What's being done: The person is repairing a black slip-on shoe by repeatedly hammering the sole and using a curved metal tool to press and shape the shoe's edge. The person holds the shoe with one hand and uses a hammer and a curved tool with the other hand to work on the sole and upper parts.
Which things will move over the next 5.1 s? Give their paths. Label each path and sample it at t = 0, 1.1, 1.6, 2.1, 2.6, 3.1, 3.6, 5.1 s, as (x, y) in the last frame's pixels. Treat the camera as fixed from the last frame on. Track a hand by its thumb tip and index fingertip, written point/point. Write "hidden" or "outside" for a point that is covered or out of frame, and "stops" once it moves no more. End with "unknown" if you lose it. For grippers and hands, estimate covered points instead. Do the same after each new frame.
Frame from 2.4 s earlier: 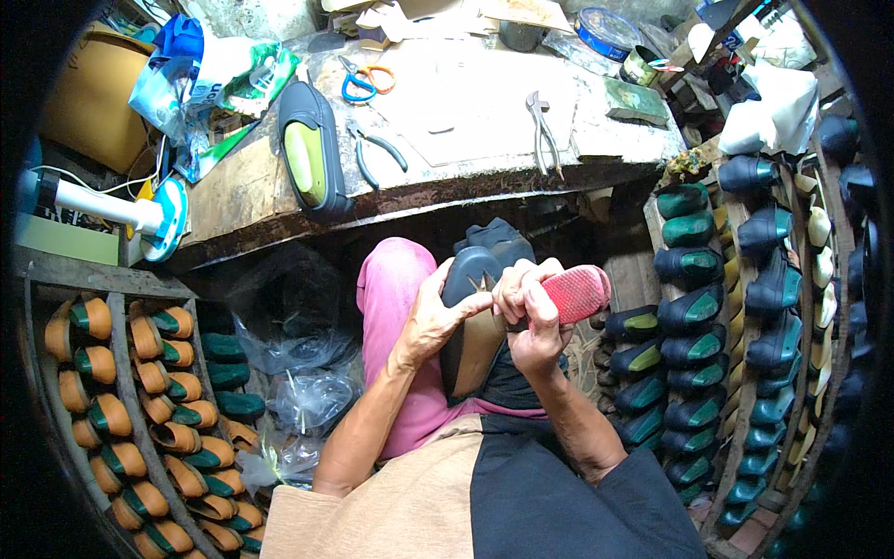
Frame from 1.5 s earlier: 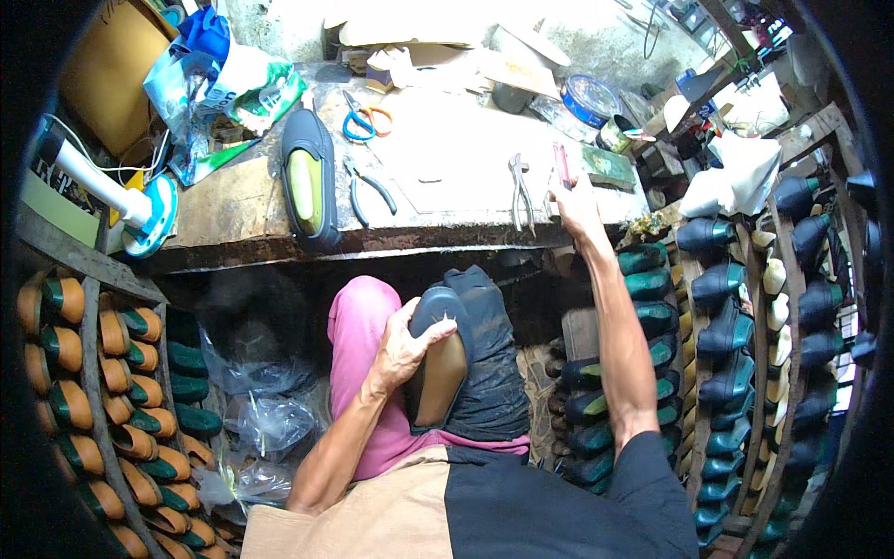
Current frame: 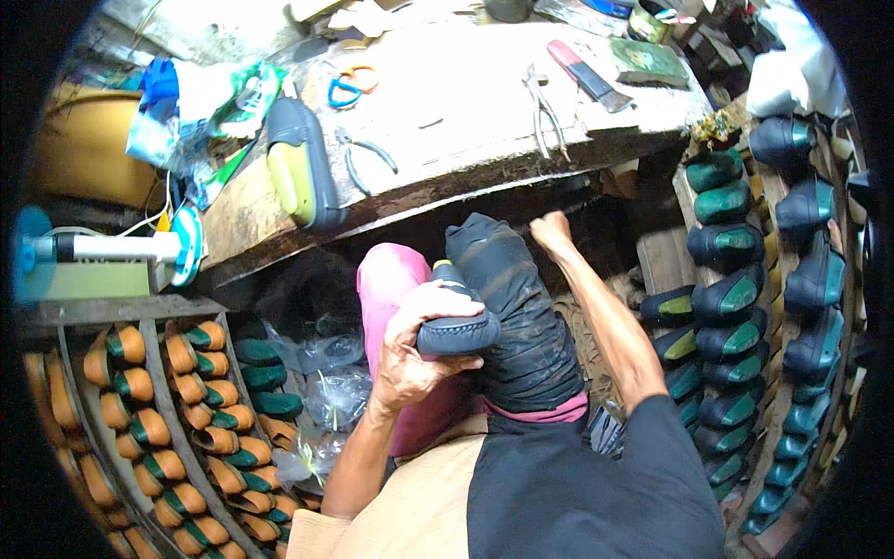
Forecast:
black slip-on shoe on green last: (457, 319) (495, 300) (507, 300) (465, 306) (411, 313) (432, 327) (492, 329) (486, 322)
cobbler's hammer: hidden (660, 298) (651, 265) (540, 202) (497, 286) (564, 291) (622, 306) (554, 234)
left hand: (484, 366)/(475, 314) (561, 342)/(553, 301) (558, 340)/(547, 296) (491, 341)/(479, 288) (434, 356)/(418, 308) (450, 373)/(430, 320) (525, 379)/(518, 331) (502, 366)/(507, 314)
right hand: (529, 220)/(539, 225) (651, 325)/(661, 310) (628, 286)/(649, 274) (551, 246)/(589, 236) (479, 315)/(513, 300) (561, 321)/(543, 316) (623, 333)/(620, 335) (555, 279)/(607, 262)

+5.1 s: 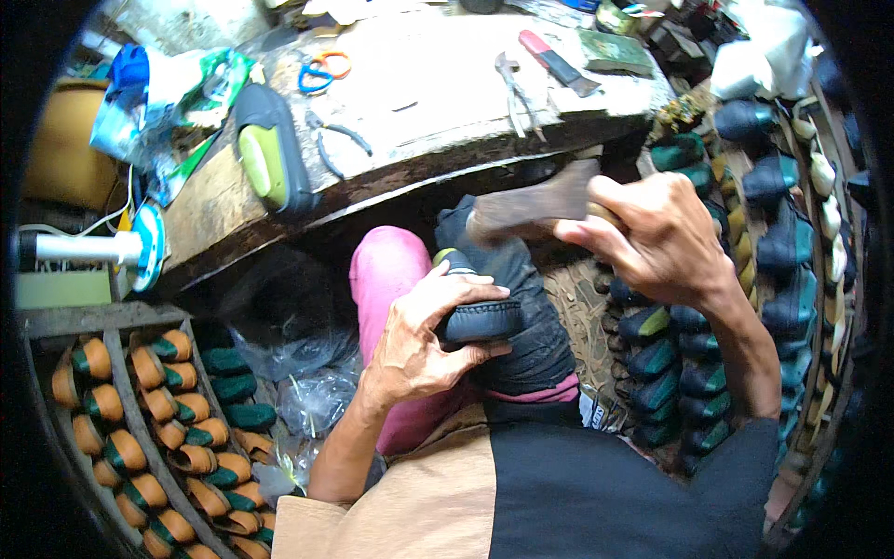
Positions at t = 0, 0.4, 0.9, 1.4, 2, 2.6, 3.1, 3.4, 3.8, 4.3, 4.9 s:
black slip-on shoe on green last: (475, 305) (418, 303) (424, 308) (434, 310) (437, 318) (444, 317) (475, 313) (497, 308) (496, 281) (448, 283) (479, 327)
cobbler's hammer: (548, 204) (545, 277) (547, 290) (538, 317) (541, 308) (550, 325) (600, 318) (603, 300) (626, 246) (709, 335) (604, 269)
left hand: (495, 349)/(496, 294) (436, 358)/(424, 304) (430, 360)/(415, 298) (443, 365)/(427, 307) (449, 374)/(435, 315) (463, 370)/(446, 313) (505, 357)/(492, 306) (538, 343)/(528, 295) (514, 322)/(508, 259) (492, 301)/(477, 258) (515, 362)/(489, 289)
right hand: (555, 245)/(598, 231) (529, 301)/(541, 285) (550, 317)/(530, 325) (545, 341)/(535, 337) (544, 337)/(543, 332) (549, 350)/(541, 343) (599, 326)/(601, 317) (620, 321)/(650, 300) (633, 267)/(659, 253) (658, 322)/(661, 282) (612, 279)/(599, 315)

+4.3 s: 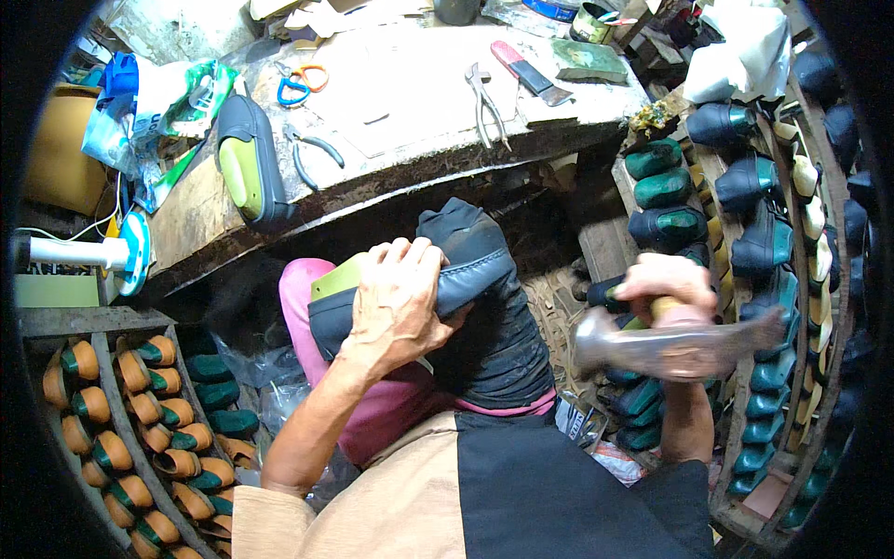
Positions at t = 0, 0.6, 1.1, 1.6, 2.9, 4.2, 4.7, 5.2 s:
black slip-on shoe on green last: (415, 291) (445, 333) (436, 346) (429, 330) (434, 325) (430, 322) (427, 360) (436, 354)
cobbler's hammer: (673, 340) (574, 275) (565, 333) (549, 214) (517, 166) (519, 262) (523, 259) (517, 267)
left hand: (459, 308)/(443, 266) (481, 368)/(455, 297) (475, 336)/(443, 290) (440, 284)/(429, 261) (440, 265)/(439, 254) (415, 326)/(412, 294) (394, 321)/(423, 313) (396, 390)/(414, 373)
right hand: (617, 327)/(623, 287) (582, 286)/(570, 322) (579, 332)/(550, 372) (569, 247)/(564, 273) (522, 198)/(538, 245) (527, 283)/(518, 311) (530, 282)/(523, 311) (524, 289)/(520, 315)

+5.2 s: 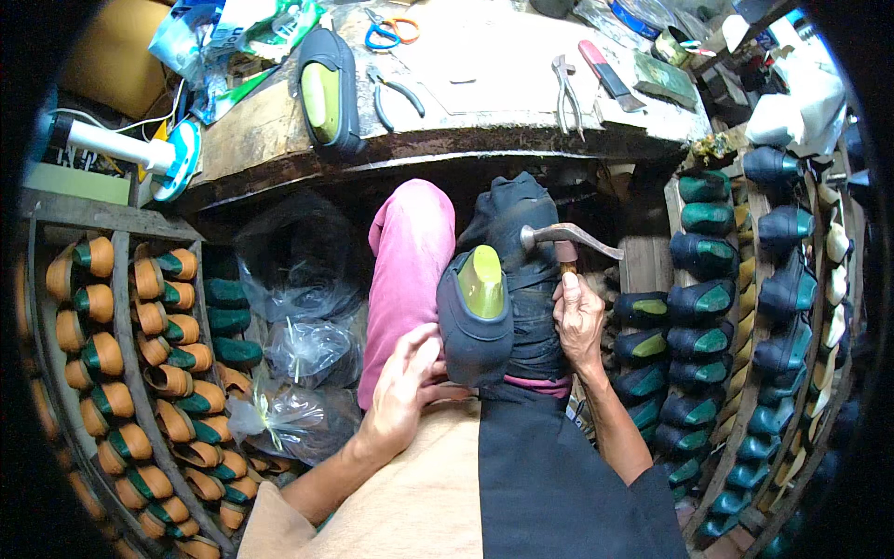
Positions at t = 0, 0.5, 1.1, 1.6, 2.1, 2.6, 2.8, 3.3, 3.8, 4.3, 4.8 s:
black slip-on shoe on green last: (476, 314) (485, 321) (495, 315) (390, 276) (394, 291) (450, 268) (449, 280) (476, 279) (482, 283) stops
cobbler's hammer: (566, 252) (590, 259) (568, 293) (576, 266) hidden hidden hidden hidden hidden hidden hidden
left hand: (430, 341)/(448, 330) (484, 353)/(498, 255) (496, 335)/(507, 246) (375, 306)/(315, 202) (365, 342)/(310, 259) (453, 312)/(439, 235) (443, 309)/(430, 235) (440, 252)/(477, 251) (434, 248)/(478, 241) (433, 247)/(478, 241) (455, 276)/(485, 261)
right hand: (569, 274)/(557, 299) (592, 286)/(568, 303) (578, 320)/(605, 309) (574, 283)/(571, 292) (537, 201)/(548, 199) (564, 252)/(565, 246) (581, 249)/(577, 244) (550, 259)/(550, 250) (531, 252)/(534, 236) stops

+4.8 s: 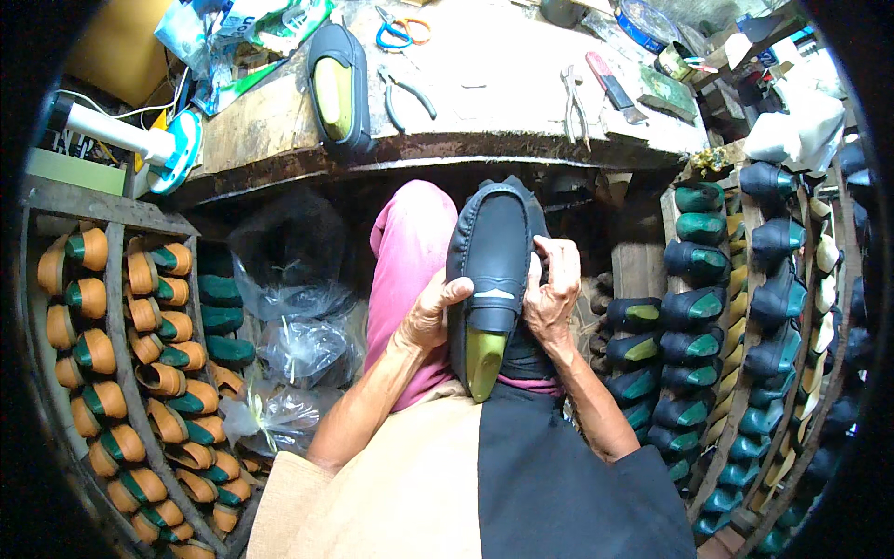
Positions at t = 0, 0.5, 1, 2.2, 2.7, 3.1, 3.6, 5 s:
black slip-on shoe on green last: (490, 289) (486, 286) (494, 286) (468, 287) (478, 283) (470, 283) (458, 307) (423, 282)
left hand: (464, 279)/(490, 264) (467, 276)/(494, 266) (480, 272)/(501, 258) (455, 277)/(462, 264) (482, 284)/(476, 256) (434, 275)/(456, 256) (412, 227)/(437, 201) (366, 311)/(346, 273)
right hand: (534, 257)/(539, 240) (541, 257)/(540, 242) (538, 259)/(540, 245) (506, 272)/(488, 253) (490, 289)/(502, 249) (469, 348)/(503, 267) (499, 286)/(443, 306) (557, 119)/(590, 105)

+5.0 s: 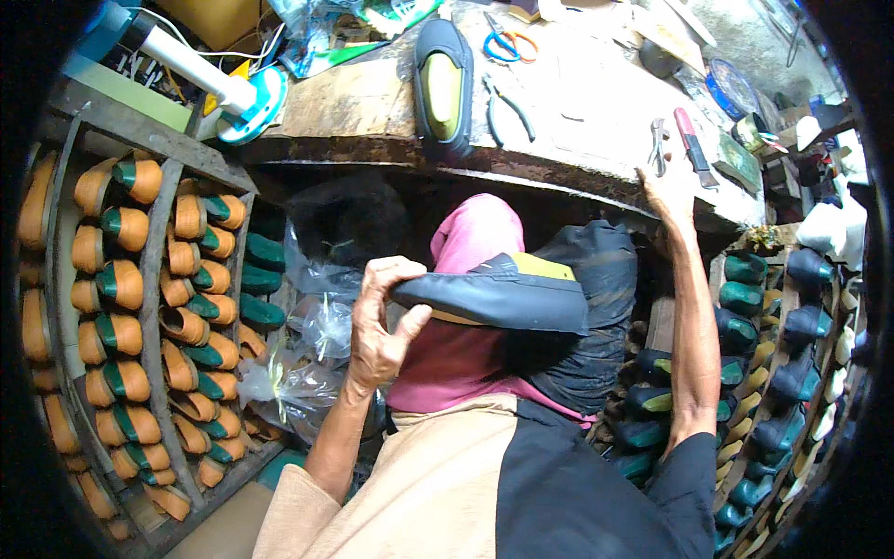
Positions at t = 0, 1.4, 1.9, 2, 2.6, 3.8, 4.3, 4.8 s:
black slip-on shoe on green last: (496, 298) (540, 294) (544, 294) (547, 292) (537, 286) (548, 281) (545, 275) (538, 281)
metal lasting pincers: (658, 148) (555, 341) (553, 333) (551, 334) (537, 322) (547, 312) (540, 300) (528, 316)
left hand: (432, 313)/(423, 272) (519, 264)/(505, 249) (522, 296)/(504, 269) (521, 299)/(504, 270) (496, 300)/(491, 263) (498, 289)/(506, 257) (497, 270)/(508, 240) (518, 279)/(506, 249)
right hand: (636, 166)/(669, 158) (543, 375)/(529, 365) (541, 372)/(538, 373) (542, 371)/(541, 372) (535, 364)/(542, 363) (537, 344)/(543, 359) (525, 324)/(531, 339) (518, 336)/(522, 345)

